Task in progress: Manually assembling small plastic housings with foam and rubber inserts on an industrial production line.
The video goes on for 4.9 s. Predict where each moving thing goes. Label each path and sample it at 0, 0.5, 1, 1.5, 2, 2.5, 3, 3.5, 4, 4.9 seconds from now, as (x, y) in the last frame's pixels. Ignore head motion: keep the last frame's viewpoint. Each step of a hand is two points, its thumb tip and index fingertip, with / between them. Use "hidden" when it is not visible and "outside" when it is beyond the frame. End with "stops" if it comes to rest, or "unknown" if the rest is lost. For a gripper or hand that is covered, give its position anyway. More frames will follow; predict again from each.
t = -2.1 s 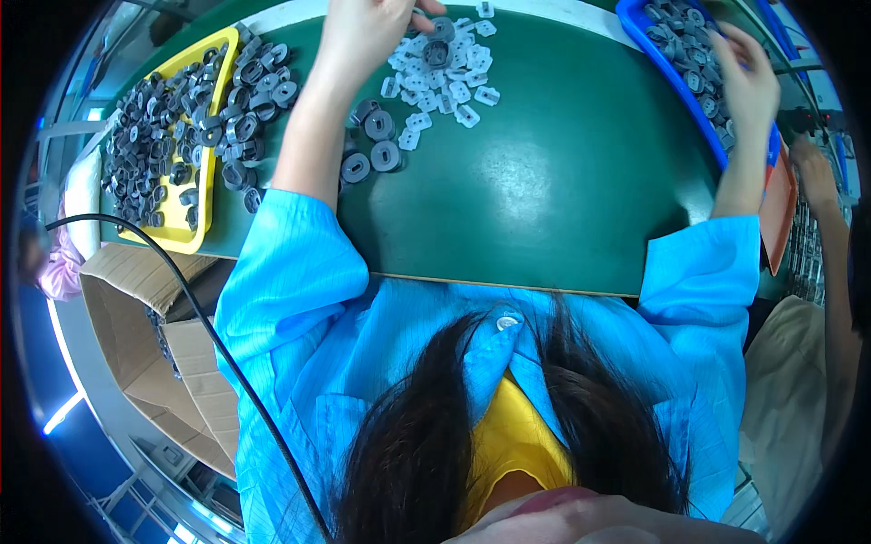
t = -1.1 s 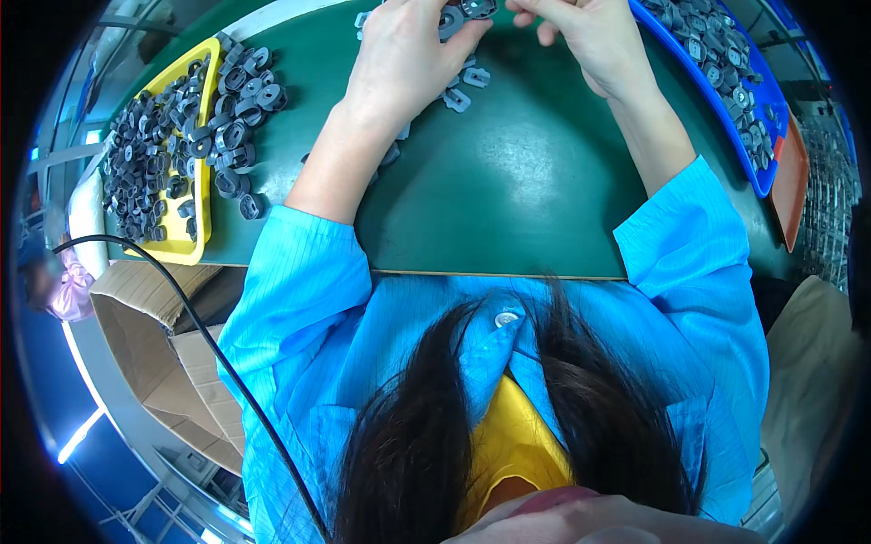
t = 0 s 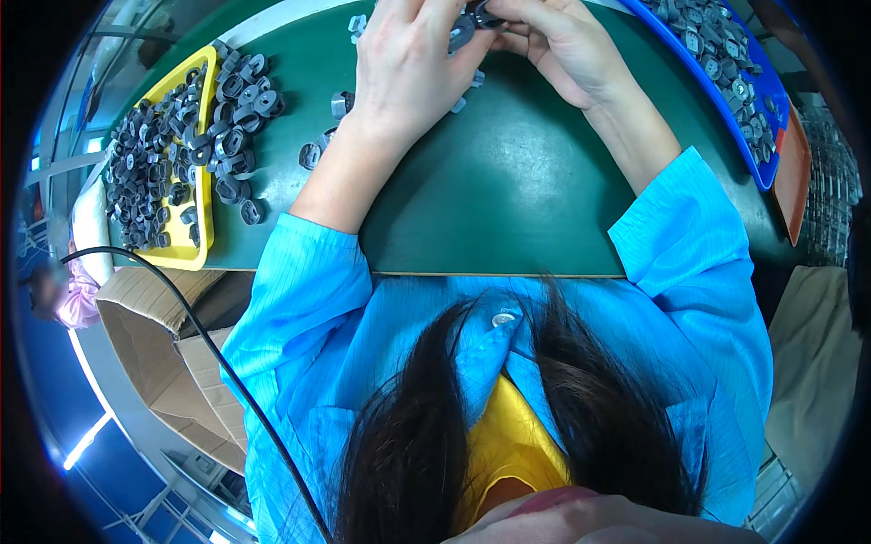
dark gray plastic housing: (487, 15) (492, 36) (494, 15) hidden hidden hidden hidden hidden hidden hidden
dark gray plastic housing: (461, 30) (452, 41) (465, 15) outside (451, 4) (463, 9) (474, 8) (507, 45) (537, 35) hidden
left hand: (476, 29)/outside (476, 58)/(487, 14) (454, 34)/outside (441, 13)/outside (449, 20)/outside (465, 27)/outside (469, 28)/outside (495, 64)/(522, 18) (532, 53)/(537, 8) outside
right hand: (483, 0)/(465, 3) (494, 42)/(482, 29) (482, 11)/outside (729, 22)/(738, 9) (465, 64)/(455, 49) (477, 8)/(482, 12) (480, 9)/(467, 4) (514, 53)/(502, 41) (540, 31)/(520, 9) outside

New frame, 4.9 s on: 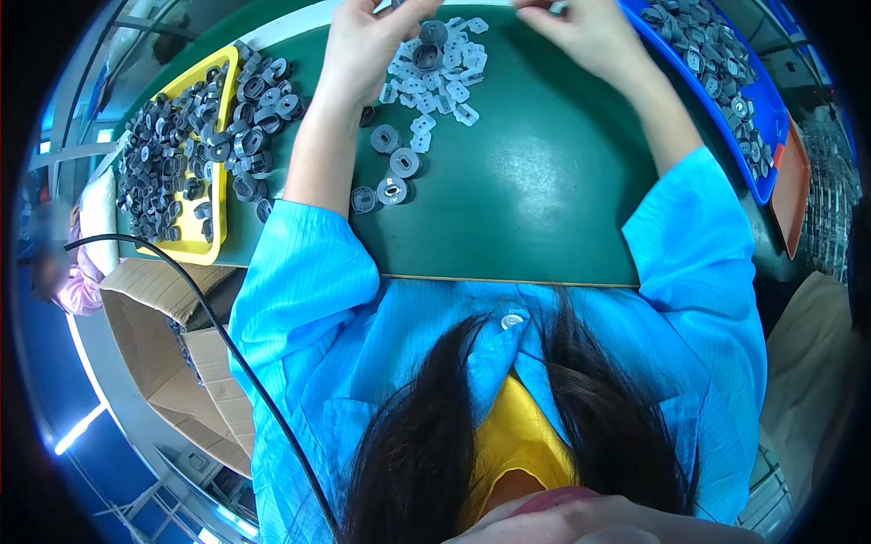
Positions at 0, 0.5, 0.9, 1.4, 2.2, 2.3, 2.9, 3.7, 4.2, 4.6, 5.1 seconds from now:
dark gray plastic housing: hidden (464, 17) (488, 21) (485, 19) (510, 38) (511, 57) (524, 24) hidden hidden hidden hidden
dark gray plastic housing: hidden (442, 23) (458, 29) (463, 26) (479, 39) (481, 57) (486, 32) (435, 10) (455, 14) (484, 23) (495, 27)
small light gray insert: (558, 7) (511, 17) (498, 21) hidden hidden hidden hidden hidden hidden hidden hidden
small light gray insert: hidden hidden hidden hidden hidden hidden hidden (477, 59) (491, 61) (505, 20) hidden
left hand: outside (473, 35)/(460, 1) (490, 48)/(479, 14) (496, 37)/(476, 6) (501, 58)/(501, 17) (504, 73)/(508, 33) (515, 52)/(497, 1) (436, 10)/outside (461, 31)/outside (490, 42)/(484, 10) (494, 47)/(493, 10)
right hand: (537, 12)/(532, 3) (513, 18)/(505, 18) (503, 25)/(502, 22) (495, 24)/(494, 18) (512, 40)/(502, 37) (513, 55)/(501, 45) (510, 24)/(510, 5) (502, 51)/(504, 41) (493, 60)/(491, 47) (517, 24)/(519, 24) (507, 25)/(511, 15)

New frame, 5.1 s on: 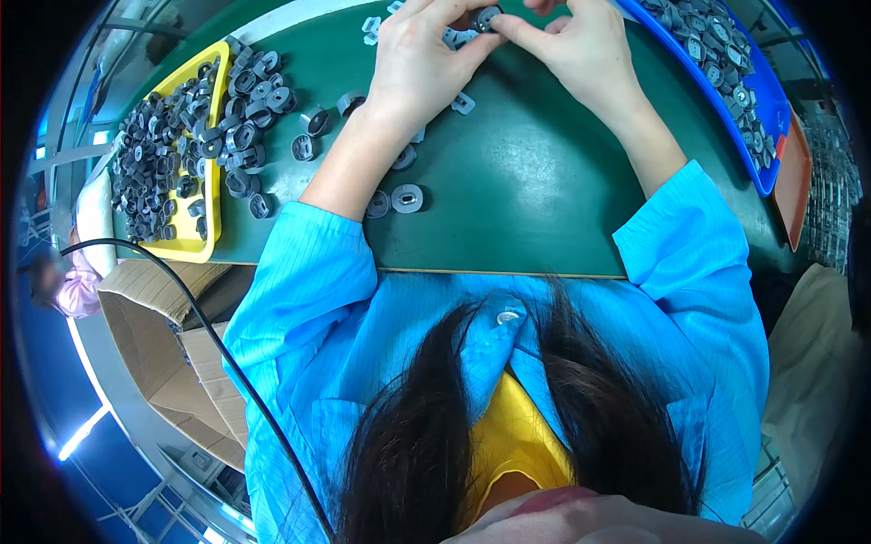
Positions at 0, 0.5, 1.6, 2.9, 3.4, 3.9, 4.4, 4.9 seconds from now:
dark gray plastic housing: (487, 19) (508, 34) hidden hidden hidden hidden hidden hidden
dark gray plastic housing: hidden hidden hidden (444, 9) (487, 18) (480, 14) (477, 16) (491, 23)
small light gray insert: (463, 103) (463, 103) (463, 103) (462, 109) (494, 15) hidden hidden hidden
left hand: (487, 39)/(485, 2) (502, 50)/(511, 7) (420, 60)/(408, 15) (454, 21)/outside (486, 38)/outside (485, 38)/outside (485, 35)/outside (493, 37)/outside
right hand: (500, 17)/(503, 7) (502, 20)/(497, 21) (625, 1)/outside (469, 116)/(462, 106) (498, 14)/(499, 14) (493, 15)/(495, 20) (489, 17)/(497, 15) (496, 11)/(483, 11)

